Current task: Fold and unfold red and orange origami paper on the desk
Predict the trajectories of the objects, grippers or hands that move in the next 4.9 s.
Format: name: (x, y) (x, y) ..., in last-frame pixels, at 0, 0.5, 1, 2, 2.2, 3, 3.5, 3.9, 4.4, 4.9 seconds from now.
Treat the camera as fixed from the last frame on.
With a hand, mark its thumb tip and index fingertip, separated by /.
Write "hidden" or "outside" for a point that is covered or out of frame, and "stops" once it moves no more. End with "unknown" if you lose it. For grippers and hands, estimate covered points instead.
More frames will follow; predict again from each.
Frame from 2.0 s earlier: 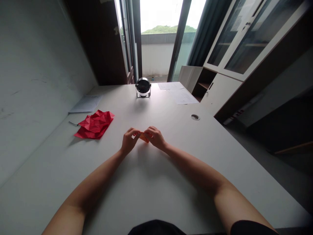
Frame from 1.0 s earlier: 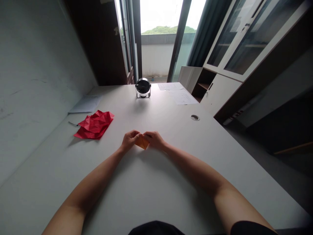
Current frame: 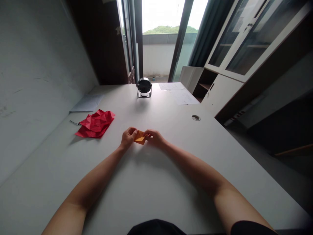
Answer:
orange origami paper: (140, 138) (144, 131) (143, 132) (142, 138) (143, 138) (143, 137) (145, 138) stops
left hand: (137, 131)/(136, 131) (139, 132)/(139, 130) (138, 132)/(139, 128) (140, 133)/(141, 134) (140, 133)/(142, 134) (139, 132)/(141, 134) (141, 134)/(142, 135) (140, 133)/(141, 135) (140, 133)/(141, 135) (143, 136)/(143, 137)
right hand: (146, 137)/(144, 137) (148, 130)/(148, 130) (148, 130)/(146, 128) (146, 133)/(145, 134) (146, 133)/(146, 134) (145, 137)/(146, 135) (146, 135)/(147, 136) (148, 132)/(149, 134) (149, 130)/(149, 133) (149, 129)/(149, 132)

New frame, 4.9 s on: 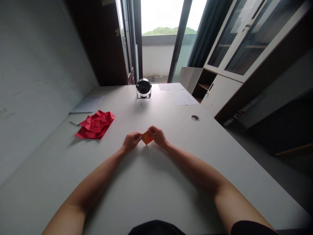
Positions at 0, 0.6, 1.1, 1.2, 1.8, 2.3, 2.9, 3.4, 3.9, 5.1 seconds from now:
orange origami paper: (147, 138) (147, 138) (144, 133) (144, 133) (146, 132) (144, 130) (141, 127) (141, 127) (141, 129) (143, 133)
left hand: (142, 136)/(143, 138) (142, 136)/(143, 138) (139, 133)/(139, 133) (139, 133)/(139, 133) (141, 137)/(142, 137) (140, 134)/(140, 135) (139, 132)/(139, 133) (139, 132)/(138, 135) (139, 132)/(139, 132) (141, 135)/(143, 133)
right hand: (149, 130)/(149, 133) (149, 131)/(149, 133) (146, 134)/(145, 134) (145, 135)/(144, 135) (147, 134)/(147, 136) stops

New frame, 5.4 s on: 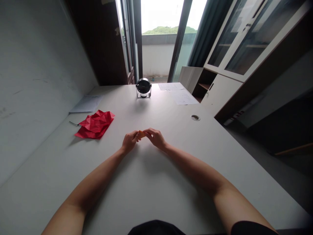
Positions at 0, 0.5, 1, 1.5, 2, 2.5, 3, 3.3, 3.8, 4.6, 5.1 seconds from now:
right hand: (146, 133)/(144, 133) (145, 134)/(144, 135) (145, 135)/(145, 136) (146, 133)/(149, 136) (148, 130)/(151, 135) (145, 134)/(145, 137) (144, 136)/(146, 139) (144, 136)/(148, 140) (145, 138)/(149, 141) (148, 135)/(146, 134) (148, 134)/(145, 136)

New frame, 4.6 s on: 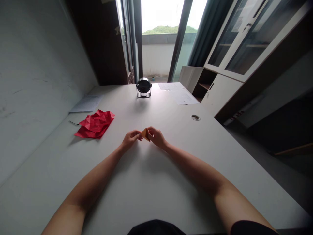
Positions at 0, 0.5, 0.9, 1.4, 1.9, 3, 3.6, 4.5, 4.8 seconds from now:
left hand: (141, 134)/(143, 134) (141, 135)/(141, 134) (141, 134)/(140, 134) (141, 134)/(141, 135) (139, 133)/(140, 134) (141, 136)/(141, 138) (136, 131)/(136, 131) (136, 132)/(136, 131) (141, 135)/(141, 135)
right hand: (148, 134)/(146, 133) (148, 134)/(146, 135) (145, 136)/(144, 135) (145, 139)/(148, 140) (145, 138)/(147, 139) (144, 135)/(145, 137) (149, 133)/(148, 133) (146, 134)/(148, 137) (146, 135)/(148, 138)

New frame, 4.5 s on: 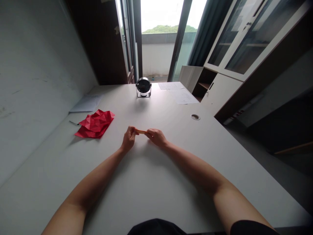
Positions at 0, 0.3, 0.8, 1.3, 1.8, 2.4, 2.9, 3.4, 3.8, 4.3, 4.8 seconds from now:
left hand: (136, 131)/(136, 130) (141, 134)/(141, 134) (142, 135)/(143, 137) (142, 135)/(143, 136) (139, 132)/(139, 135) (142, 136)/(144, 135) (140, 133)/(141, 134) (142, 134)/(142, 135) (138, 131)/(138, 134) (136, 130)/(137, 133) (132, 128)/(134, 132)

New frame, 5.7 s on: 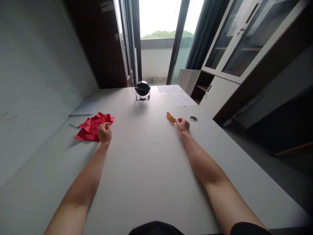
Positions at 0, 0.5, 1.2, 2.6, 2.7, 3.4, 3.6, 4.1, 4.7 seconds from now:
creased red paper sheet: (97, 123) (98, 122) (110, 121) (147, 135) (147, 136) (147, 134) (146, 133) (145, 133) (146, 136)
left hand: (108, 126)/(111, 125) (104, 132)/(98, 127) (114, 129)/(117, 125) (143, 132)/(143, 130) (143, 132)/(144, 128) unknown
right hand: (176, 120)/(177, 121) (179, 120)/(178, 120) (173, 120)/(172, 120) (149, 137)/(148, 129) (151, 136)/(149, 129) (153, 130)/(152, 124) (149, 133)/(148, 127) (149, 132)/(149, 126) (151, 141)/(150, 130)

